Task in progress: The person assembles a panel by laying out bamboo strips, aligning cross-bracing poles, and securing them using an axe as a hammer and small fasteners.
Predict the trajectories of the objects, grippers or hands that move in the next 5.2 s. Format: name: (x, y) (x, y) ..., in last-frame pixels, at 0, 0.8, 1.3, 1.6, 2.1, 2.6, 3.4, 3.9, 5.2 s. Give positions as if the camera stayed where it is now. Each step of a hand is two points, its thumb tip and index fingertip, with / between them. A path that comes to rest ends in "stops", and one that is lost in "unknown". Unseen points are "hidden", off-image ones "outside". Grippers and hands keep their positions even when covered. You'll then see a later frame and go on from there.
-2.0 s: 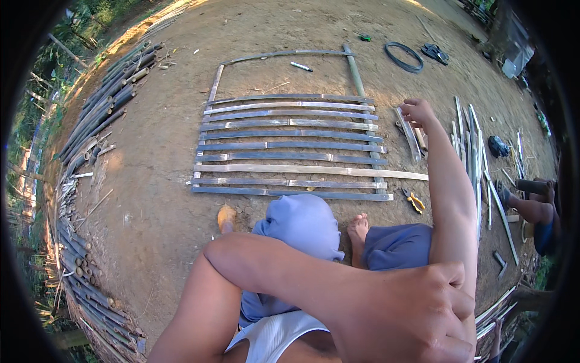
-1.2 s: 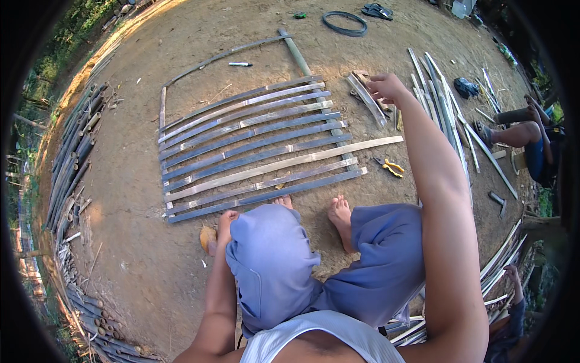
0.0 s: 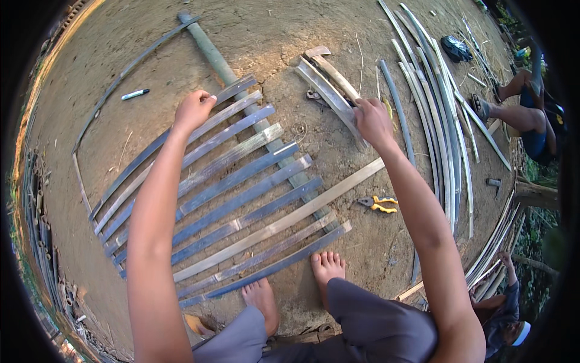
bamboo slat panel: (204, 177) (204, 177) (199, 171) (197, 167) (205, 168) (208, 173) (209, 172) (213, 168) (190, 190)
wooden-handled axe: (335, 77) (335, 77) (335, 77) (335, 77) (335, 77) (335, 77) (335, 77) (335, 77) (259, 74)
short split bamboo piece: (331, 99) (318, 86) (292, 88) (270, 99) (280, 105) stops
left hand: (214, 97)/(208, 98) (238, 86)/(233, 93) (234, 81)/(230, 90) (232, 79)/(228, 87) (230, 87)/(221, 91) (231, 89)/(223, 102) (236, 94)/(227, 103) (235, 91)/(226, 100) (227, 93)/(221, 106)
right hand: (356, 109)/(358, 101) (340, 114)/(346, 101) (319, 112)/(315, 91) (281, 113)/(277, 91) (247, 76)/(251, 75) (247, 79)/(254, 85) (251, 81)/(256, 87) (248, 79)/(257, 81) (271, 96)/(271, 77)

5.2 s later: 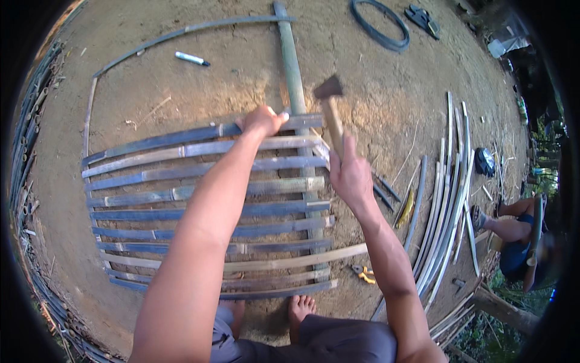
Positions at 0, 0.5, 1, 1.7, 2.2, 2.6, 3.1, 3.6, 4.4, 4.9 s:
bamboo slat panel: (204, 186) (206, 187) (238, 180) (229, 188) (224, 182) (229, 192) (252, 211) (162, 128) (176, 133) (192, 161)
wooden-handled axe: (334, 125) (330, 139) (386, 171) (398, 195) stops
short split bamboo piece: (322, 150) (322, 150) (322, 150) (322, 150) (322, 150) (322, 150) (322, 150) (322, 150) (287, 66) (299, 149)
left hand: (288, 116)/(274, 122) (295, 116)/(280, 122) (287, 112)/(275, 116) (302, 275)/(307, 261) (295, 301)/(306, 274) (292, 303)/(306, 279) (281, 329)/(297, 301) outside/(203, 357) outside/(210, 356) (240, 356)/(234, 327)
right hand: (335, 153)/(344, 136) (333, 165)/(343, 147) (379, 182)/(386, 179) (318, 231)/(325, 221) (330, 237)/(327, 233) (350, 256)/(355, 249) (411, 290)/(431, 286) (401, 254)/(413, 224) (346, 135)/(340, 128) (341, 205)/(343, 190)

